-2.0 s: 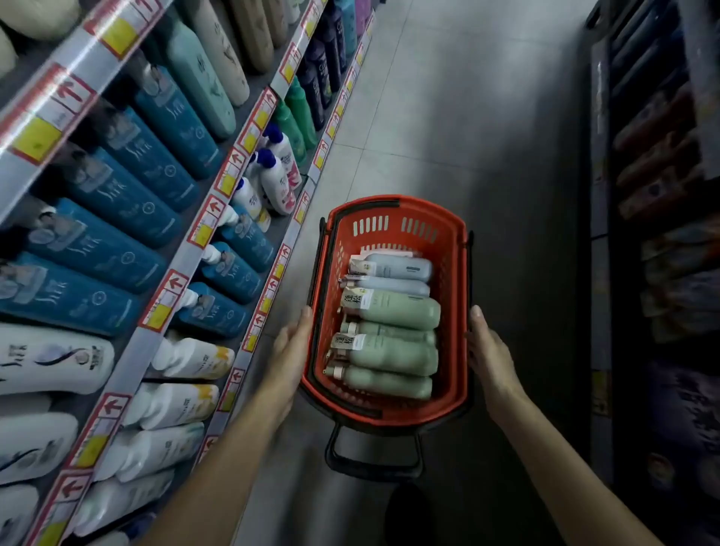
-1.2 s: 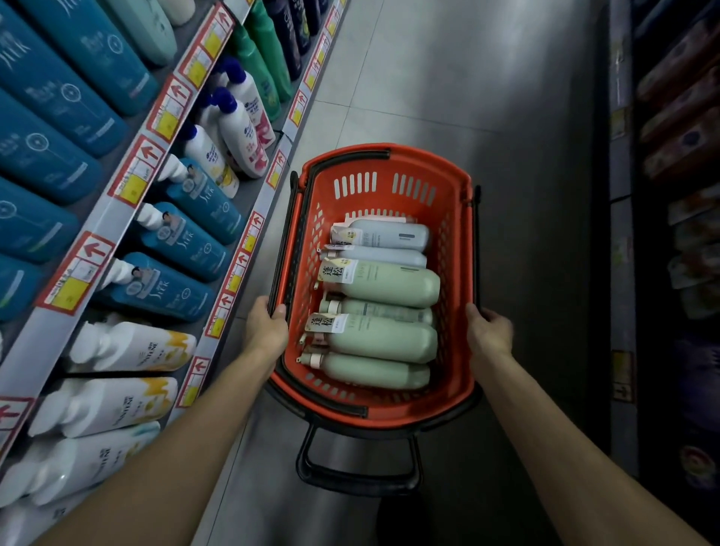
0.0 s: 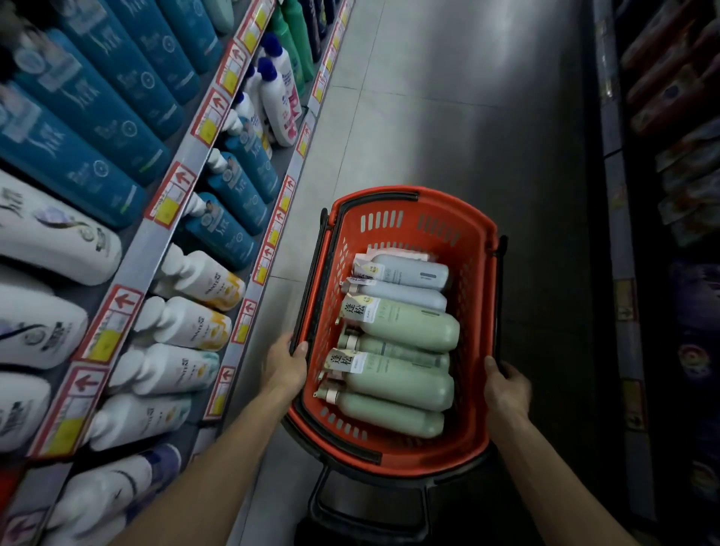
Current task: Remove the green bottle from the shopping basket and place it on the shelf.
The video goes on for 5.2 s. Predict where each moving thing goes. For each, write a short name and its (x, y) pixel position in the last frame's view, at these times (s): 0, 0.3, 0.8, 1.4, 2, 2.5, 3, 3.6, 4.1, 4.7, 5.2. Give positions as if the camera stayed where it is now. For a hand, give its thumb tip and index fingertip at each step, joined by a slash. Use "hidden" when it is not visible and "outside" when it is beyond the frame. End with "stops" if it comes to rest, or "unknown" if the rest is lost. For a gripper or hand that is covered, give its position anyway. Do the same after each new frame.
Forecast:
red shopping basket: (395, 335) (391, 373) (383, 430) (374, 509) outside stops
green pump bottle: (396, 381) (396, 381) (396, 381) (396, 381) (396, 381) (396, 381) outside outside outside hidden hidden
green pump bottle: (405, 323) (405, 323) (405, 323) (405, 323) (405, 323) (405, 323) (366, 468) (366, 469) (377, 518) hidden hidden
left hand: (301, 339)/(298, 330) (292, 377)/(294, 366) (277, 437)/(282, 423) (257, 511)/(269, 517) outside/(178, 540) (338, 545)/(312, 545) (361, 520)/outside (351, 527)/(322, 527) outside unknown
right hand: (489, 355)/(492, 358) (484, 393)/(490, 395) (480, 453)/(480, 448) (476, 525)/(475, 518) outside/(437, 415) (374, 464)/(395, 405) (373, 494)/(382, 434) (363, 492)/(378, 434) (355, 517)/(367, 471) unknown

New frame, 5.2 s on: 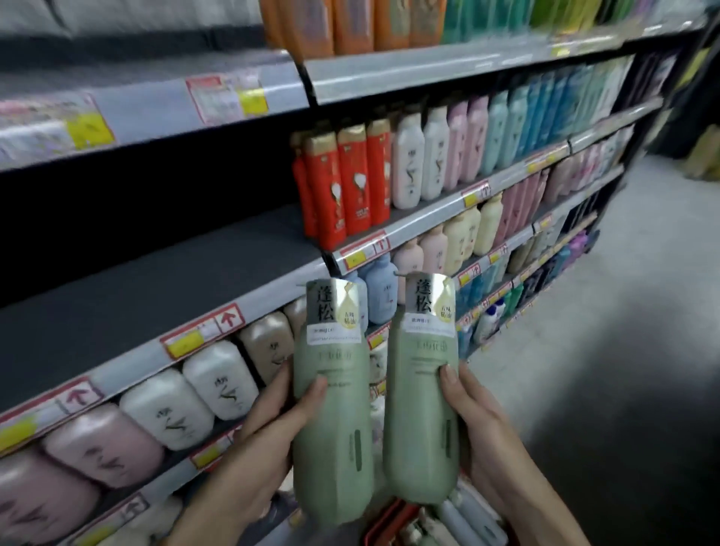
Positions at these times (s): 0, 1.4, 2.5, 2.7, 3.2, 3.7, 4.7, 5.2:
green pump bottle: (332, 414) (174, 361) (185, 229) (185, 228) (187, 231) (189, 229) (175, 228) (175, 228)
green pump bottle: (422, 400) (307, 344) (307, 271) (299, 257) (253, 211) (243, 213) (231, 211) (231, 211)
left hand: (328, 385)/(326, 347) (175, 334)/(160, 302) (180, 216)/(178, 209) (184, 217)/(174, 199) (183, 226)/(174, 210) (188, 230)/(177, 217) (192, 294)/(188, 271) (354, 357)/(338, 334)
right hand: (436, 363)/(421, 351) (279, 297)/(291, 298) (302, 234)/(291, 227) (294, 223)/(281, 219) (242, 189)/(242, 183) (237, 201)/(229, 192) (361, 237)/(321, 234) (442, 326)/(409, 313)

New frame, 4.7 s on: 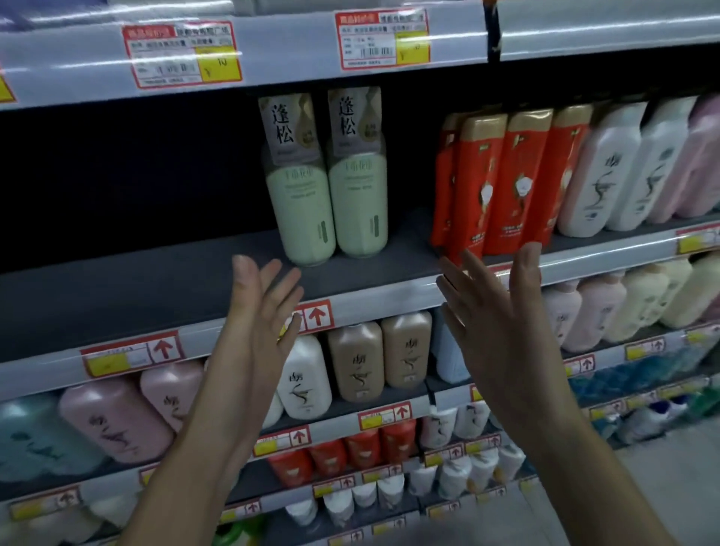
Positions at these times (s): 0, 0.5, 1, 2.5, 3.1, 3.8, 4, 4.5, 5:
left hand: (251, 273)/(283, 248) (458, 430)/(438, 375) (500, 537)/(494, 522) outside outside outside outside outside (530, 522)/(530, 516)
right hand: (527, 251)/(451, 240) (627, 437)/(549, 382) outside outside outside outside outside outside outside

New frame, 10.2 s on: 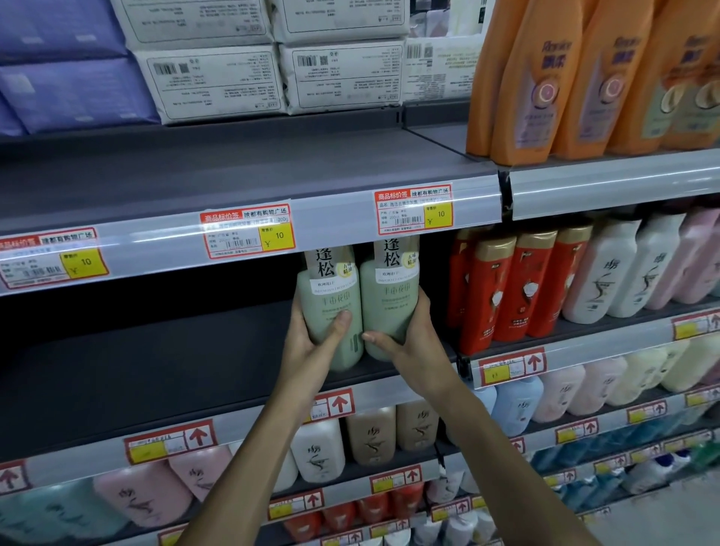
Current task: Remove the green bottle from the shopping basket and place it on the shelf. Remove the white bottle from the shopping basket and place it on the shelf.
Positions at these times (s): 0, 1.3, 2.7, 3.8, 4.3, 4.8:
green pump bottle: (389, 302) (350, 266) stops
green pump bottle: (331, 312) (287, 278) stops
left hand: (350, 313)/(324, 279) (501, 498)/(454, 410) outside outside outside outside
right hand: (365, 338)/(399, 283) outside/(612, 439) outside outside outside outside

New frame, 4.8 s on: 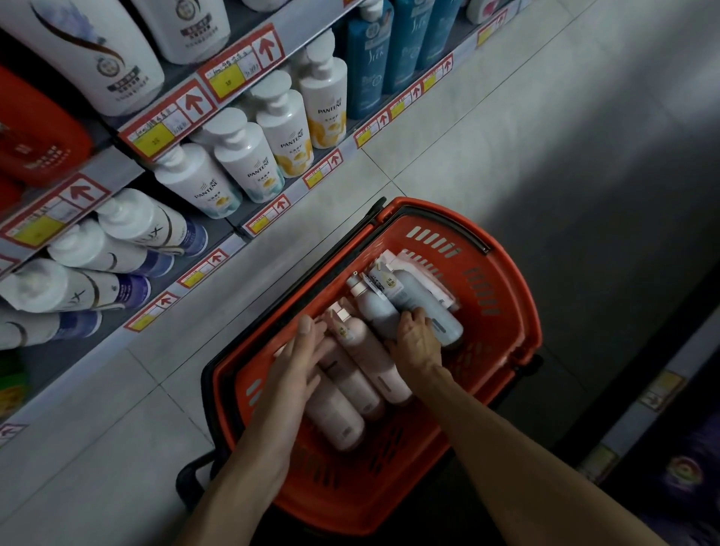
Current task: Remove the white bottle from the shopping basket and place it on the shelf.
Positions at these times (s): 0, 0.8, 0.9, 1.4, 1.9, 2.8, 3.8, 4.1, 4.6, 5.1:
pale blue-white pump bottle: (382, 317) (364, 370) (360, 374) (327, 357) (223, 332) (16, 396) hidden hidden hidden hidden
pale blue-white pump bottle: (423, 305) (423, 305) (423, 305) (423, 305) (407, 294) (366, 346) hidden hidden hidden hidden
left hand: (307, 320)/(335, 317) (385, 326)/(347, 342) (388, 333)/(347, 346) (331, 339)/(347, 321) (204, 274)/(269, 259) (21, 273)/(110, 297) unknown
right hand: (388, 340)/(402, 319) (366, 378)/(376, 361) (362, 386)/(375, 360) (423, 301)/(436, 287) (400, 316)/(433, 293) (357, 327)/(353, 291) unknown

